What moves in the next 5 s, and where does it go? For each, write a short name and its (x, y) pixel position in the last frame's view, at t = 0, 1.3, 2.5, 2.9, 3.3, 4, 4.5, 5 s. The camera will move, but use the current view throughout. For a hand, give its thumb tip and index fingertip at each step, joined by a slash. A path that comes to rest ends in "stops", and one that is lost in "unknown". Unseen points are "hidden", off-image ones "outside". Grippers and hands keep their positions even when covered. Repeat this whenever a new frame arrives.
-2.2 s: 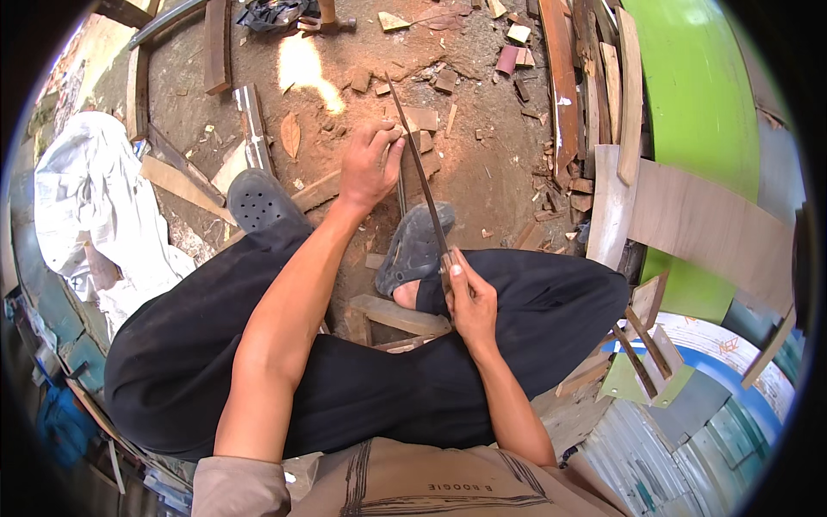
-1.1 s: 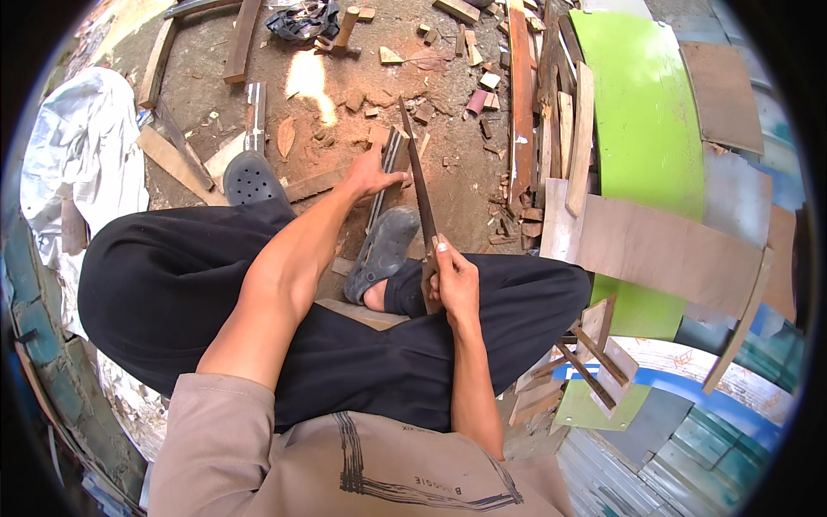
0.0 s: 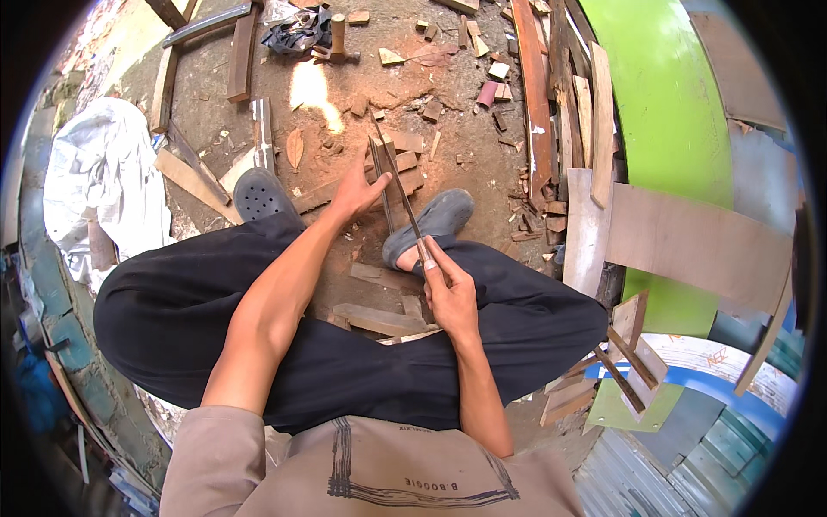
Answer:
hand saw with wooden handle: (407, 211) (381, 143) (410, 222) (411, 218) (403, 193) (414, 205) (476, 239) (461, 230)
left hand: (392, 175)/(367, 143) (361, 158)/(360, 153) (370, 154)/(368, 151) (381, 154)/(378, 150) (384, 155)/(382, 149) (385, 150)/(380, 143) (389, 161)/(366, 133) (394, 165)/(373, 135)
right hand: (427, 262)/(427, 241) (389, 200)/(390, 184) (426, 264)/(426, 242) (435, 280)/(433, 263) (427, 253)/(427, 238) (434, 273)/(444, 245) (474, 351)/(501, 301) (477, 333)/(499, 294)

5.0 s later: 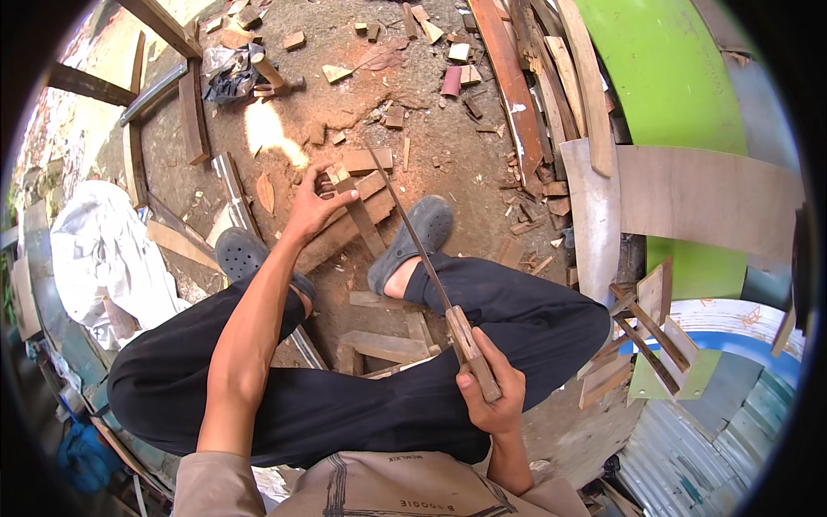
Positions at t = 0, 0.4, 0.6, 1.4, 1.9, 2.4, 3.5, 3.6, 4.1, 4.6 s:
hand saw with wooden handle: (426, 265) (414, 291) (407, 297) (371, 245) (389, 301) (378, 308) (376, 311) (377, 309) (359, 319) (363, 259)
left hand: (358, 194)/(333, 164) (331, 188)/(319, 168) (336, 189)/(326, 169) (340, 187)/(331, 175) (338, 195)/(326, 178) (364, 196)/(348, 172) (356, 199)/(342, 177) (356, 199)/(342, 175) (327, 190)/(320, 178) (332, 187)/(326, 182)
right hand: (458, 374)/(478, 329) (456, 390)/(468, 345) (442, 389)/(453, 342) (386, 300)/(397, 251) (409, 375)/(419, 322) (408, 374)/(414, 325) (392, 379)/(409, 325) (393, 374)/(405, 323) (372, 390)/(389, 335) (388, 318)/(398, 271)

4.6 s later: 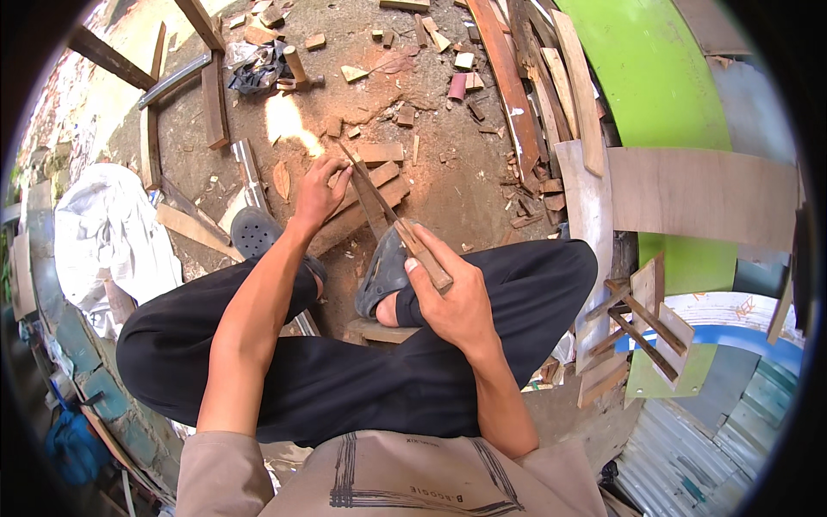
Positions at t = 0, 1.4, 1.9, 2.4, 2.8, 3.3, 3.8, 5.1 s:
hand saw with wooden handle: (390, 216) (392, 242) (374, 215) (358, 188) (352, 164) (364, 206) (375, 227) (347, 172)
dark narrow wooden strip: (368, 200) (367, 201) (365, 198) (358, 185) (362, 193) (365, 201) (363, 199) (360, 191)
left hand: (349, 171)/(344, 167) (348, 174)/(343, 172) (344, 175)/(340, 173) (338, 177)/(339, 168) (343, 183)/(346, 170) stops
right hand: (412, 268)/(420, 229) (413, 303)/(421, 260) (386, 263)/(394, 226) (366, 231)/(375, 200) (365, 197)/(375, 171) (379, 253)/(390, 215) (395, 283)/(402, 243) (357, 209)/(368, 184)

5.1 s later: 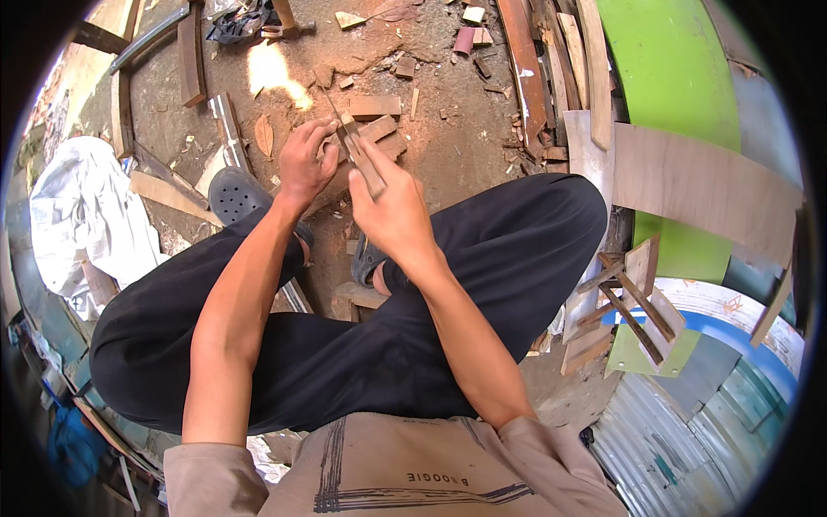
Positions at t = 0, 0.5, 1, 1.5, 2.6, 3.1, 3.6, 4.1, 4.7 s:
hand saw with wooden handle: (344, 129) (339, 117) (333, 100) (336, 107) (343, 113) (395, 293) (444, 275) (451, 232) (441, 207)
dark narrow wooden strip: (354, 149) (356, 154) (358, 160) (360, 166) (358, 160) (367, 161) (357, 156) stops
left hand: (330, 143)/(333, 127) (332, 143)/(334, 127) (334, 144)/(337, 125) (338, 144)/(340, 125) (329, 146)/(327, 121) (322, 171)/(313, 153) (353, 136)/(322, 111) (356, 142)/(324, 121) (365, 140)/(326, 126)
right hand: (355, 173)/(367, 143) (347, 153)/(360, 126) (348, 134)/(358, 115) (358, 146)/(368, 120) (360, 148)/(369, 120) (422, 381)/(435, 319) (466, 369)/(488, 319) (472, 326)/(490, 279) (474, 313)/(488, 268)

